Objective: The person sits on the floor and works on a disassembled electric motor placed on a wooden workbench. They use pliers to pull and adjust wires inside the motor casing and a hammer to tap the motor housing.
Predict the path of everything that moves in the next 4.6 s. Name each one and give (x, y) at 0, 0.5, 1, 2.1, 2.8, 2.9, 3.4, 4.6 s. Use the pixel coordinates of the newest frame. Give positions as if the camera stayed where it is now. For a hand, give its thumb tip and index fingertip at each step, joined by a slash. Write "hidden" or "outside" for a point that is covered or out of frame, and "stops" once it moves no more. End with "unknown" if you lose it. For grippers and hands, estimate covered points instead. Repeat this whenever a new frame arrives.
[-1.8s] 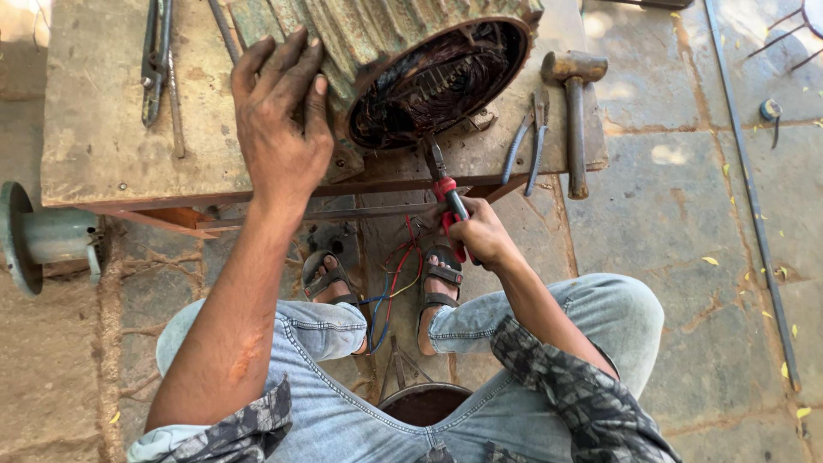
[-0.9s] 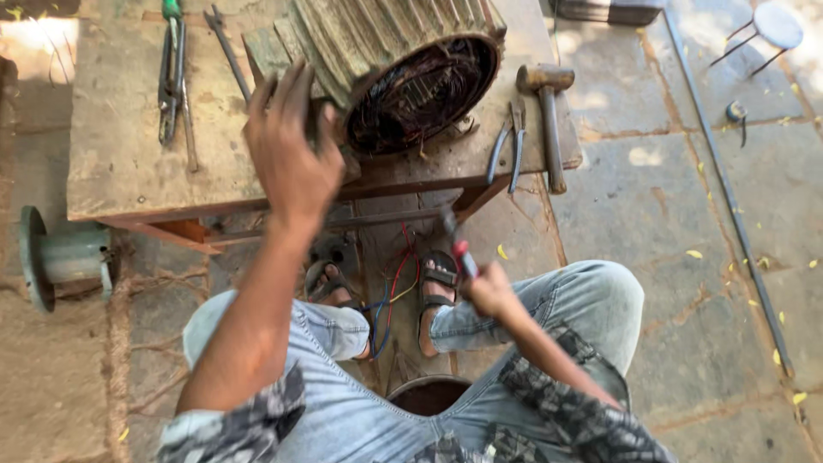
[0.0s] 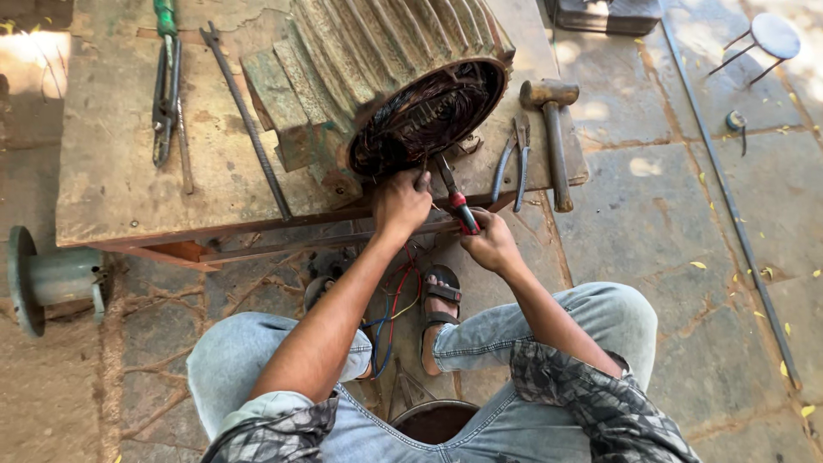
red-handled pliers: (458, 202) (457, 196) (454, 198) (455, 196) (457, 203) (451, 207) (452, 257) (445, 255)
left hand: (425, 173)/(420, 184) (423, 176)/(416, 181) (420, 177)/(413, 182) (417, 175)/(414, 174) (421, 175)/(419, 170) (422, 178)/(420, 174) (406, 168)/(394, 176) (414, 192)/(415, 193)
right hand: (465, 239)/(459, 214) (468, 228)/(457, 210) (454, 236)/(456, 237) (462, 225)/(455, 211) (449, 241)/(455, 243) (447, 250)/(452, 252) (446, 296)/(449, 283) (454, 295)/(447, 279)

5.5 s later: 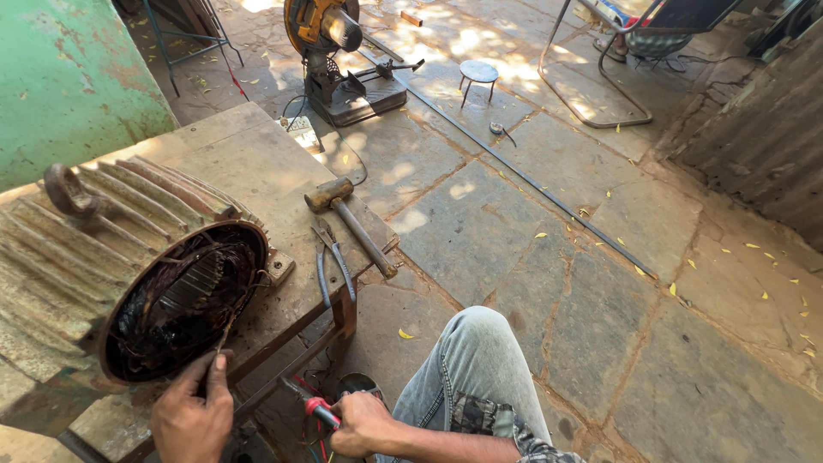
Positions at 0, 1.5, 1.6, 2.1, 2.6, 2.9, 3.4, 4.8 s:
red-handled pliers: (315, 406) (310, 410) (311, 411) (303, 362) (287, 387) (293, 387) (283, 376) (272, 366)
left hand: (220, 360)/(222, 353) (227, 337)/(244, 348) (233, 334)/(246, 346) (310, 351)/(294, 356) (286, 355)/(283, 360) (292, 357)/(291, 363) (235, 336)/(264, 346) (230, 354)/(234, 358)
right hand: (345, 433)/(335, 427) (340, 440)/(339, 436) (341, 439)/(336, 432) (314, 412)/(318, 385) (460, 316)/(477, 293) (398, 368)/(407, 342) (293, 411)/(289, 402) (307, 402)/(276, 385)

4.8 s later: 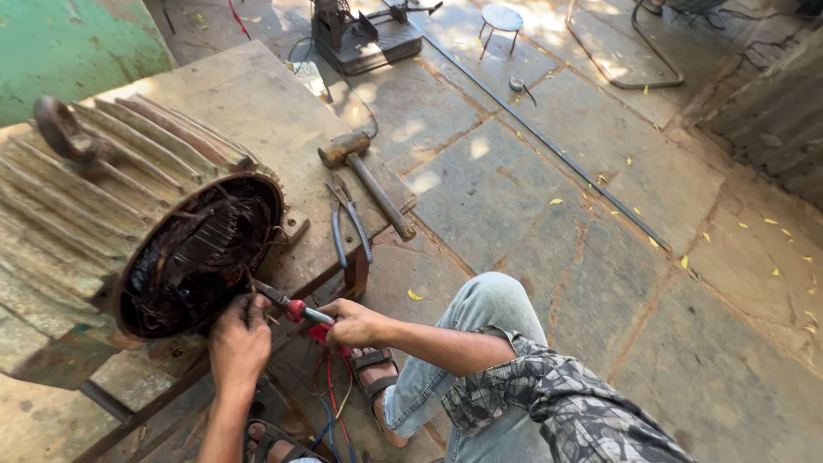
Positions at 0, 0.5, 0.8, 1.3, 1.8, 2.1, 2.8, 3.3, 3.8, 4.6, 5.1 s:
red-handled pliers: (297, 311) (344, 307) (323, 298) (321, 314) (308, 301) (311, 296) (319, 304) (313, 300) (322, 294) (297, 298) (304, 292)
ribbed electric motor housing: (141, 225) (141, 225) (141, 225) (141, 225) (141, 225) (141, 225) (141, 225) (176, 212) stops
left hand: (258, 297)/(261, 301) (259, 293)/(263, 291) (261, 298)/(263, 296) (259, 293)/(252, 289) (260, 302)/(266, 302) (265, 300)/(272, 301) (282, 298)/(276, 295) (279, 292)/(273, 292) (277, 298)/(274, 302) (253, 305)/(246, 296) (260, 308)/(251, 300)
right hand: (331, 346)/(301, 329) (362, 326)/(357, 303) (346, 329)/(338, 308) (339, 353)/(324, 336) (340, 330)/(312, 318) (342, 327)/(313, 317) (346, 345)/(346, 345) (337, 340)/(340, 340) (351, 339)/(342, 335) (354, 322)/(296, 317) (336, 324)/(320, 317)

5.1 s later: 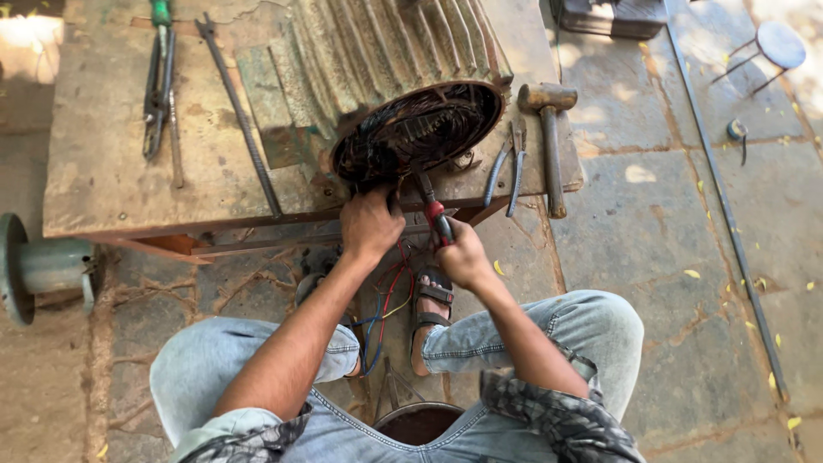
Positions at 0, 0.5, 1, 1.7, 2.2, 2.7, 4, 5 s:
ribbed electric motor housing: (388, 80) (400, 87) (395, 85) (395, 85) (397, 88) (396, 89) (402, 69) (407, 77)
left hand: (399, 203)/(394, 191) (401, 201)/(394, 195) (396, 197)/(390, 193) (403, 197)/(395, 195) (408, 195)/(400, 197) (408, 196)/(401, 195) (438, 218)/(413, 236) (459, 226)/(447, 232)
right hand: (444, 255)/(434, 240) (452, 235)/(444, 228) (462, 268)/(424, 232) (438, 247)/(445, 234) (432, 250)/(434, 240) (457, 267)/(436, 255) (427, 228)/(437, 223) (432, 272)/(429, 255)

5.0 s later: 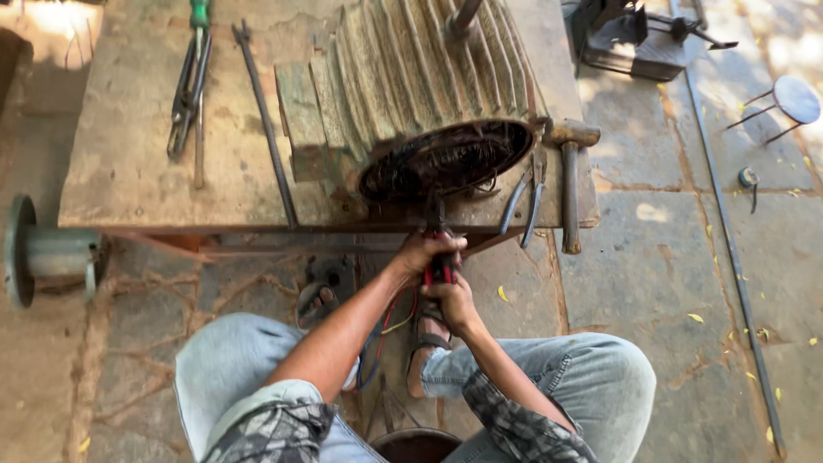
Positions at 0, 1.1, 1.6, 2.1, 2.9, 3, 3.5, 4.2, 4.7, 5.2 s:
red-handled pliers: (438, 240) (425, 234) (432, 252) (454, 245) (451, 239) (451, 241) (448, 239) (453, 231) (438, 249) (430, 219)
left hand: (464, 247)/(451, 252) (445, 244)/(424, 240) (447, 257)/(424, 251) (443, 185)/(423, 198) (428, 202)/(420, 198) (430, 213)/(422, 215) (416, 232)/(398, 248) (400, 205)/(401, 214) (405, 213)/(403, 217) (399, 211)/(397, 213)
right hand: (433, 289)/(431, 273) (415, 290)/(410, 275) (429, 313)/(419, 294) (462, 298)/(450, 278) (459, 292)/(445, 271) (460, 291)/(445, 271) (459, 289)/(449, 278) (454, 288)/(451, 283) (452, 308)/(429, 270) (448, 275)/(417, 228)

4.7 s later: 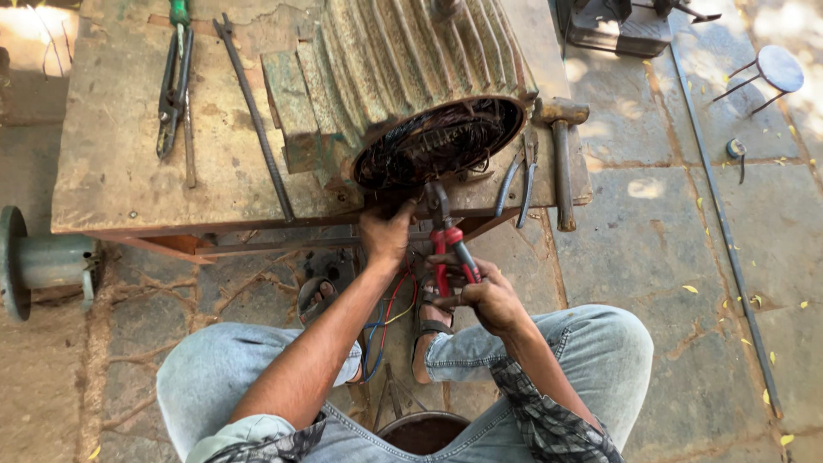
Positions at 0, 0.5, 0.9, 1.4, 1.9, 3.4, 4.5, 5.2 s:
red-handled pliers: (446, 237) (438, 207) (434, 205) (440, 207) (440, 203) (442, 219) (439, 209) (446, 224)
left hand: (411, 201)/(410, 205) (405, 199)/(403, 202) (408, 199)/(412, 204) (410, 206)/(412, 210) (415, 211)/(419, 204) (414, 201)/(411, 209) (417, 199)/(417, 206) (435, 204)/(443, 219)
right hand: (462, 296)/(438, 259) (457, 263)/(424, 216) (456, 264)/(424, 212) (449, 270)/(425, 211) (456, 261)/(429, 209) (468, 283)/(426, 226) (442, 256)/(440, 250) (442, 275)/(439, 267)

